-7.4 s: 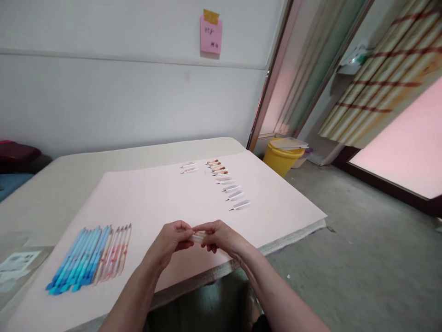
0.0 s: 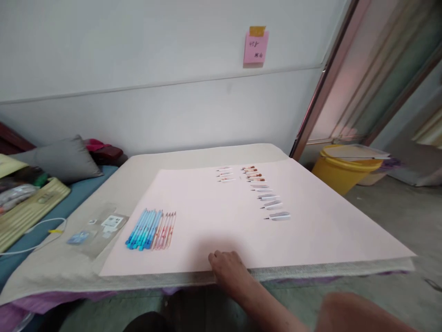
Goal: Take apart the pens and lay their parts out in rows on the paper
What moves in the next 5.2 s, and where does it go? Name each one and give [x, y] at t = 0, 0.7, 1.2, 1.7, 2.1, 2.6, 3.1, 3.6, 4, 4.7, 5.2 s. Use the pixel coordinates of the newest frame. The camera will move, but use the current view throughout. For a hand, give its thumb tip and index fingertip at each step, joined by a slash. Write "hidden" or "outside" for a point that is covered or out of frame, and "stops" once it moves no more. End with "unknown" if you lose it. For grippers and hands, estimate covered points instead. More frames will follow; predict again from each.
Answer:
pink and white pen: [171, 231] [173, 217] [200, 222] [219, 228] [220, 225] [223, 224] [223, 225] [224, 223] [228, 222] [227, 226] [230, 224]
right hand: [220, 266]/[215, 266] [220, 265]/[214, 264] [221, 243]/[217, 245] [222, 230]/[218, 237] [221, 229]/[222, 239] [225, 228]/[227, 235] [225, 233]/[229, 235] [229, 224]/[227, 233] [228, 226]/[232, 230] [232, 222]/[230, 231] [238, 219]/[235, 226]

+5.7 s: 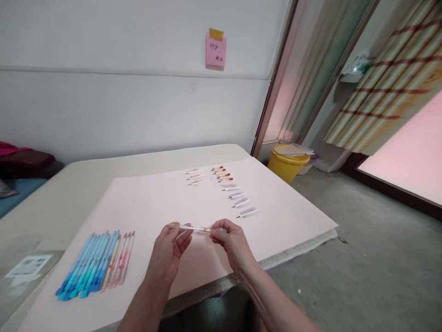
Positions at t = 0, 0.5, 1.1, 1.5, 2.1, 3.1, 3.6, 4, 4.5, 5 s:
pink and white pen: [201, 230] [201, 227] [204, 225] [208, 220] [196, 228] [197, 234] [200, 234] [199, 236] [200, 236] [208, 236]
left hand: [181, 225]/[178, 227] [176, 225]/[174, 226] [177, 226]/[176, 225] [178, 226]/[177, 225] [191, 229]/[189, 225] [191, 231]/[189, 229] [201, 233]/[200, 231] [203, 234]/[202, 233] [202, 234]/[200, 233] [200, 231]/[199, 232]
right hand: [212, 231]/[214, 228] [216, 227]/[216, 222] [217, 221]/[217, 226] [223, 218]/[221, 222] [211, 227]/[209, 231] [213, 228]/[208, 227] [206, 231]/[205, 228] [204, 236]/[200, 232] [206, 235]/[201, 230] [211, 239]/[204, 230]

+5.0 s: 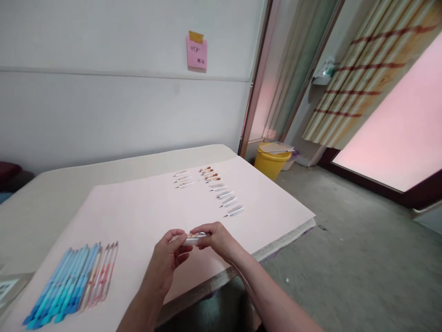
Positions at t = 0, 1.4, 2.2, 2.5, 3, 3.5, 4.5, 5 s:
pink and white pen: [194, 239] [191, 191] [192, 188] [193, 186] [193, 187] [194, 186] [184, 193] [184, 193]
pink and white pen: [110, 270] [110, 270] [110, 270] [110, 270] [110, 270] [110, 270] [115, 258] [138, 255]
left hand: [186, 234]/[185, 235] [182, 188]/[182, 189] unknown
right hand: [197, 241]/[190, 233] [190, 265]/[187, 255] [190, 261]/[186, 259] [190, 260]/[185, 259] unknown

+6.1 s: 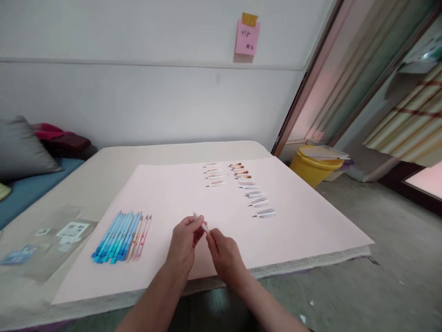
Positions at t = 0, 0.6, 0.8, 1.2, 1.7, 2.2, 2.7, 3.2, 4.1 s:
pink and white pen: [207, 231] [211, 230] [210, 232] [211, 231] [212, 232] [211, 231] [206, 230] [198, 226] [204, 229]
left hand: [202, 217]/[201, 221] [202, 218]/[202, 212] [201, 217]/[201, 212] [202, 220]/[202, 212] [204, 221]/[201, 212] [204, 221]/[203, 213] [197, 216]/[192, 219] [183, 213]/[179, 214] [193, 216]/[188, 218]
right hand: [209, 234]/[211, 245] [213, 233]/[214, 245] [213, 234]/[214, 246] [213, 233]/[215, 246] [214, 233]/[215, 246] [214, 233]/[217, 247] [213, 237]/[217, 249] [213, 237]/[211, 246] [218, 240]/[217, 249]

